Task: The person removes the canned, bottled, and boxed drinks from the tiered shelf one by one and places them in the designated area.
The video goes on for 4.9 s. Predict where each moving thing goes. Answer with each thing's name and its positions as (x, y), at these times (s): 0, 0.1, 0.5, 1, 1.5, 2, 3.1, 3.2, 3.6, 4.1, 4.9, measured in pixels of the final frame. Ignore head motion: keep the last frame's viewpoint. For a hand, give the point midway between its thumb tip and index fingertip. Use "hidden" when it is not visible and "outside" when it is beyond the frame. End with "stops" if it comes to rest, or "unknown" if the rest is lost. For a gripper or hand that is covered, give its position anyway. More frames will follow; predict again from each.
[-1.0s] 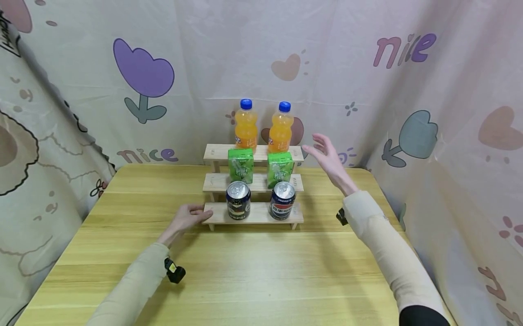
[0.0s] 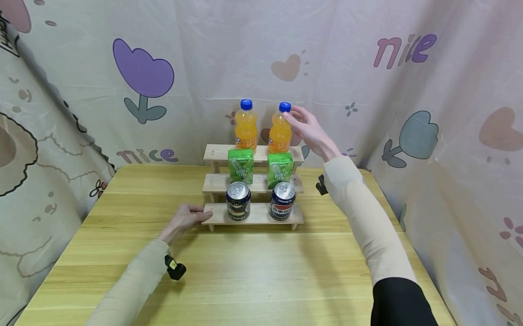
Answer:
orange soda bottle: (280, 129) (280, 129) (281, 130) (281, 130) (286, 127) (317, 126) (337, 172) (337, 173) stops
right hand: (281, 109) (279, 108) (278, 107) (277, 107) (285, 104) (318, 104) (340, 157) (341, 158) (340, 161) (341, 162) (327, 122)

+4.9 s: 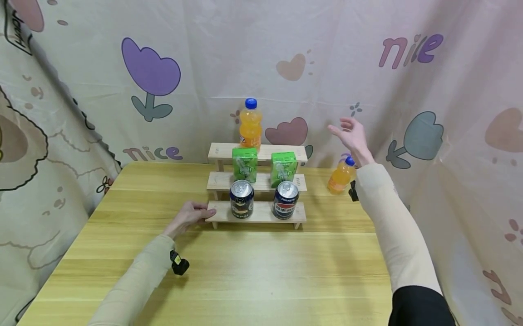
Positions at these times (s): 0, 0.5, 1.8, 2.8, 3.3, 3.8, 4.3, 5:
orange soda bottle: (250, 126) (250, 126) (250, 127) (287, 117) (320, 128) (325, 150) (320, 169) (317, 176)
right hand: (332, 121) (295, 105) (239, 104) (284, 93) (320, 106) (325, 131) (322, 152) (318, 160)

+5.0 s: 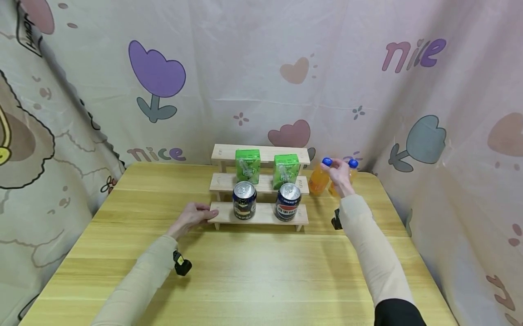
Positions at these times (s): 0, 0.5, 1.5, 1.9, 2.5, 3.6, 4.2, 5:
green drink carton: (286, 170) (286, 170) (286, 170) (292, 169) (329, 174) (349, 197) stops
right hand: (321, 162) (315, 149) (284, 160) (291, 159) (332, 164) (350, 187) (352, 190) (354, 179)

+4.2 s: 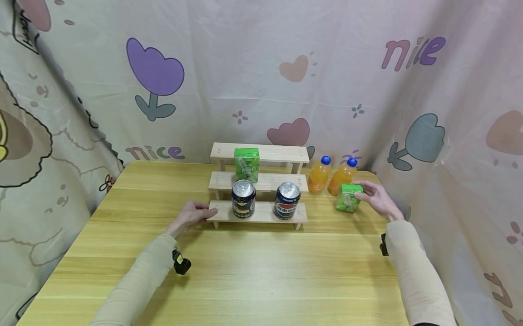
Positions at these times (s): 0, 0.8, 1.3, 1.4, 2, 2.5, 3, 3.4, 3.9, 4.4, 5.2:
green drink carton: (247, 165) (247, 165) (247, 165) (247, 165) (247, 165) (246, 165) (247, 164) (247, 164) (264, 155) (300, 156) (326, 176)
right hand: (351, 189) (353, 177) (325, 158) (317, 157) (265, 152) (249, 153) (245, 154) (246, 154) (266, 144) (305, 147) (330, 168)

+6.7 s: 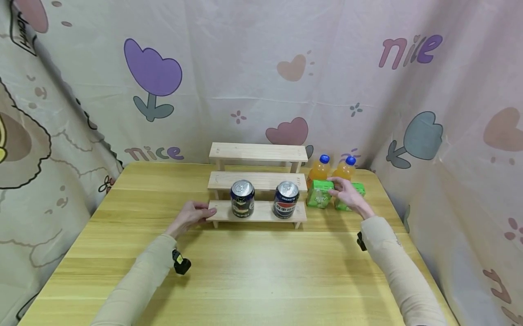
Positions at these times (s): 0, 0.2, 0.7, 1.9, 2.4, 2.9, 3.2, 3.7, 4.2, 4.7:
Pepsi can: (285, 200) (285, 200) (285, 200) (285, 200) (295, 200) (323, 203) (338, 204) (351, 209) (355, 211) (355, 212)
right hand: (325, 186) (326, 184) (309, 184) (280, 195) (291, 194) (320, 196) (337, 197) (351, 203) (355, 207) (355, 207)

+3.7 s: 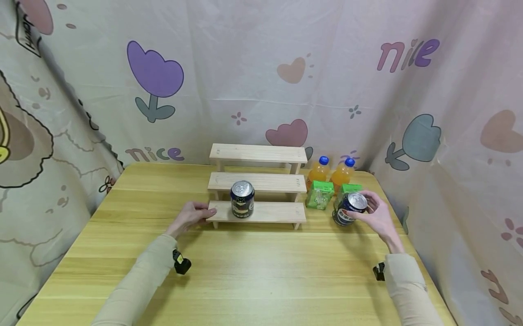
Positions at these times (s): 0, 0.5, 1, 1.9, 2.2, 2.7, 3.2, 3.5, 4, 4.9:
black and gold can: (242, 199) (242, 199) (242, 199) (242, 199) (242, 199) (242, 199) (242, 199) (242, 199) (252, 199) (324, 205)
right hand: (350, 204) (354, 208) (354, 208) (309, 188) (281, 190) (252, 193) (237, 194) (236, 194) (249, 194) (324, 200)

